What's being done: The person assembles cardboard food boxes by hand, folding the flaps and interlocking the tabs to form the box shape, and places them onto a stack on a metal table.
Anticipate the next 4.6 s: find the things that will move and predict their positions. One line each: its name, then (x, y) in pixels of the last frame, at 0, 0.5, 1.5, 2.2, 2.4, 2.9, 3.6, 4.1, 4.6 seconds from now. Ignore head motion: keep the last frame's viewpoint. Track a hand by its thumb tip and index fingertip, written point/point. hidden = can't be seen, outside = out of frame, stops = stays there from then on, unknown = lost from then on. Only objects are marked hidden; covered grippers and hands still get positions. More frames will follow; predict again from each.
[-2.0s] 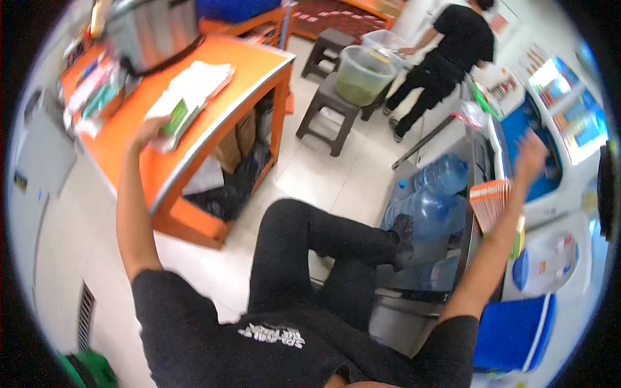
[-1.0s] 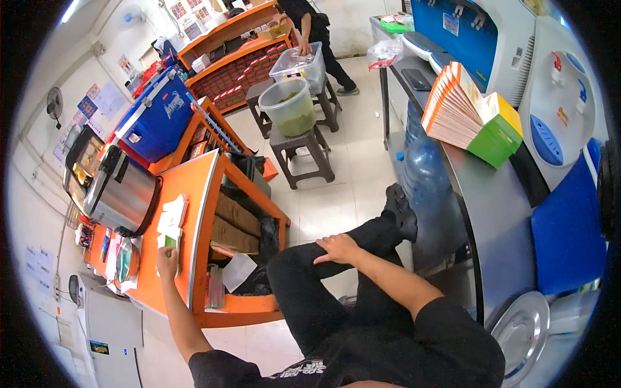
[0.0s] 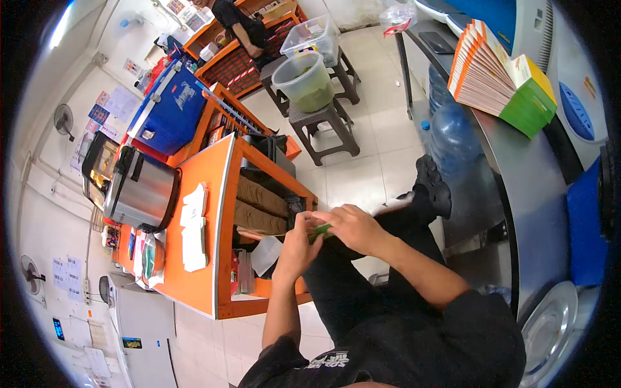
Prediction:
green, yellow and orange cardboard food box: (335, 225) (334, 223) (340, 227) (340, 232) (336, 200) (323, 186) (335, 194) (335, 186) (333, 184)
left hand: (321, 232)/(314, 214) (315, 218)/(316, 218) (326, 219)/(328, 215) (324, 235)/(323, 223) (307, 220)/(308, 211) (316, 200)/(312, 191) (322, 196)/(321, 185) (331, 196)/(327, 183) (324, 191)/(323, 179)
right hand: (333, 228)/(319, 213) (340, 224)/(340, 217) (345, 221)/(347, 218) (347, 225)/(351, 217) (346, 219)/(368, 196) (353, 202)/(354, 193) (353, 183)/(353, 178) (346, 192)/(353, 186) (348, 195)/(347, 185)

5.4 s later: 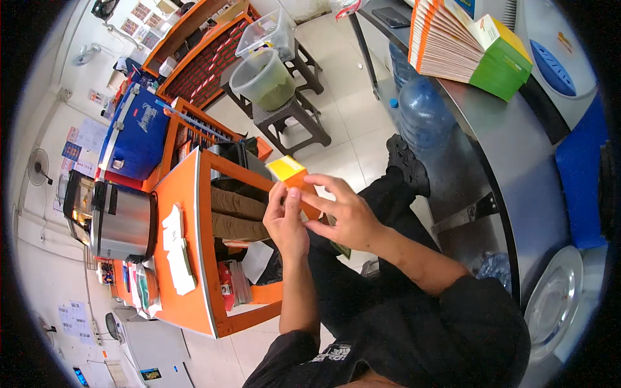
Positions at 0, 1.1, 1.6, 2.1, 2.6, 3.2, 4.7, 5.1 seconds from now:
green, yellow and orange cardboard food box: (303, 189) (308, 185) (315, 188) (318, 194) (320, 194) (316, 191) (280, 209) (280, 203)
left hand: (294, 188)/(292, 174) (328, 205)/(324, 195) (317, 195)/(317, 184) (318, 192)/(317, 180) (318, 194)/(320, 182) (315, 193)/(316, 180) (299, 197)/(301, 186) (302, 191)/(298, 184)
right hand: (310, 221)/(303, 192) (327, 188)/(327, 189) (330, 187)/(329, 180) (331, 188)/(331, 183) (330, 188)/(333, 184) (327, 193)/(329, 186) (323, 211)/(318, 187) (331, 176)/(332, 169)

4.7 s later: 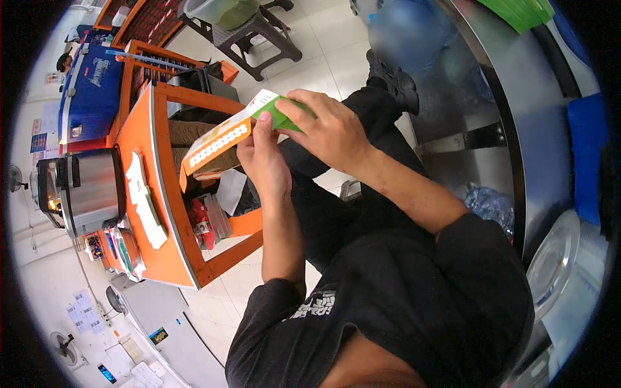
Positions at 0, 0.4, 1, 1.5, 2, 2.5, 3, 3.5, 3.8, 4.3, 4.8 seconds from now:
green, yellow and orange cardboard food box: (238, 131) (237, 123) (238, 128) (238, 141) (241, 141) (282, 115) (317, 112) (303, 112) (293, 120) (287, 129) (276, 124)
left hand: (260, 114)/(264, 100) (265, 106)/(260, 99) (259, 113)/(244, 97) (274, 117)/(259, 98) (279, 120)/(273, 108) (328, 143)/(323, 124) (311, 129)/(303, 109) (306, 111)/(303, 110) (305, 119)/(300, 115) (302, 129)/(296, 120) (295, 127)/(288, 119)
right hand: (292, 127)/(283, 98) (299, 83)/(300, 75) (285, 100)/(289, 90) (287, 108)/(288, 98) (296, 131)/(289, 113) (298, 156)/(298, 115) (331, 100)/(328, 89) (326, 100)/(325, 95) (312, 111)/(314, 105) (305, 119)/(304, 114) (303, 131)/(297, 121)

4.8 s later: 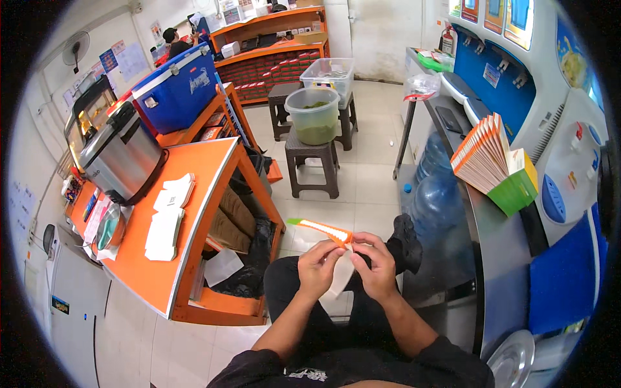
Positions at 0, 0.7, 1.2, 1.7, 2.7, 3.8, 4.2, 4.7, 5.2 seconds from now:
green, yellow and orange cardboard food box: (335, 241) (332, 239) (323, 258) (353, 293) (336, 249) (350, 234) (350, 242) (336, 265) (340, 237)
left hand: (343, 248)/(341, 241) (349, 246)/(349, 239) (354, 255)/(351, 239) (352, 287)/(359, 269) (311, 237)/(310, 237) (323, 249)/(327, 247) (325, 254)/(327, 253) (323, 258)/(323, 258) (322, 238)/(322, 226)
right hand: (353, 253)/(353, 245) (358, 249)/(356, 240) (354, 245)/(357, 239) (341, 253)/(343, 249) (335, 255)/(339, 248) (335, 253)/(340, 249) (333, 257)/(339, 251) (329, 258)/(330, 256) (329, 250)/(324, 248)

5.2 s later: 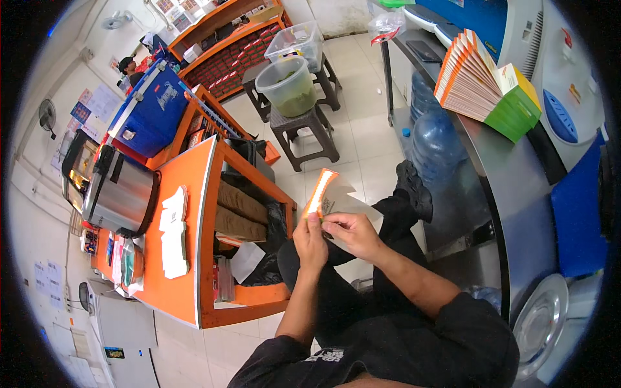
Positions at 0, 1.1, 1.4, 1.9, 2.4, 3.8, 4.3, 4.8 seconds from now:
green, yellow and orange cardboard food box: (335, 206) (346, 252) (352, 258) (350, 243) (364, 236) (531, 61) (493, 69) (497, 91)
left hand: (315, 211)/(315, 198) (317, 208)/(328, 211) (323, 209)/(334, 220) (320, 181)/(331, 195) (340, 215)/(352, 225) (468, 14)/(460, 3) (467, 52)/(452, 35) (475, 86)/(473, 80)
right hand: (326, 222)/(321, 221) (353, 193)/(354, 212) (355, 199)/(361, 218) (354, 169)/(360, 190) (375, 175)/(378, 197) (526, 72)/(531, 35) (496, 59)/(501, 62) (486, 72)/(493, 66)

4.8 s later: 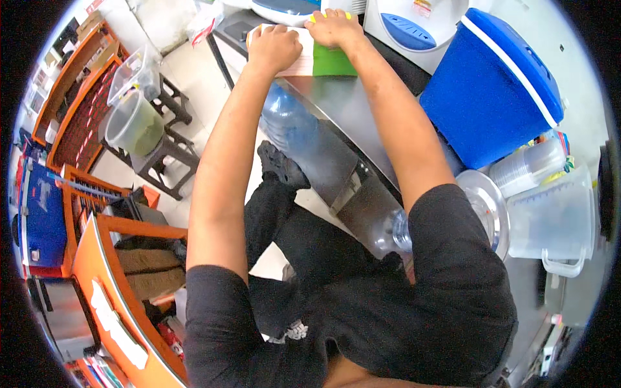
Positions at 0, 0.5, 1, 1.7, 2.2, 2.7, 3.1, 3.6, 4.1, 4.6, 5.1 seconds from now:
green, yellow and orange cardboard food box: (309, 35) (295, 36) (302, 10) (302, 10) (302, 10) hidden hidden hidden hidden hidden hidden
green, yellow and orange cardboard food box: hidden hidden (116, 329) (111, 329) (111, 321) (104, 343) (148, 259) (226, 275) (202, 257) (204, 256) (210, 262)
left hand: (292, 41)/(289, 36) (117, 143)/(102, 132) (132, 337)/(133, 338) (125, 349)/(129, 351) (114, 342)/(118, 345) (101, 357)/(103, 360) (162, 310)/(157, 299) (204, 267)/(181, 260) (176, 258)/(177, 256) (188, 261)/(185, 253) (196, 263)/(195, 255)
right hand: (301, 22)/(311, 13) (308, 17)/(317, 10) outside (231, 260)/(221, 239) (230, 261)/(220, 239) (228, 261)/(217, 239) (178, 280)/(151, 271) (215, 261)/(206, 254) (191, 246)/(186, 240) (198, 251)/(194, 249) (203, 257)/(195, 243)

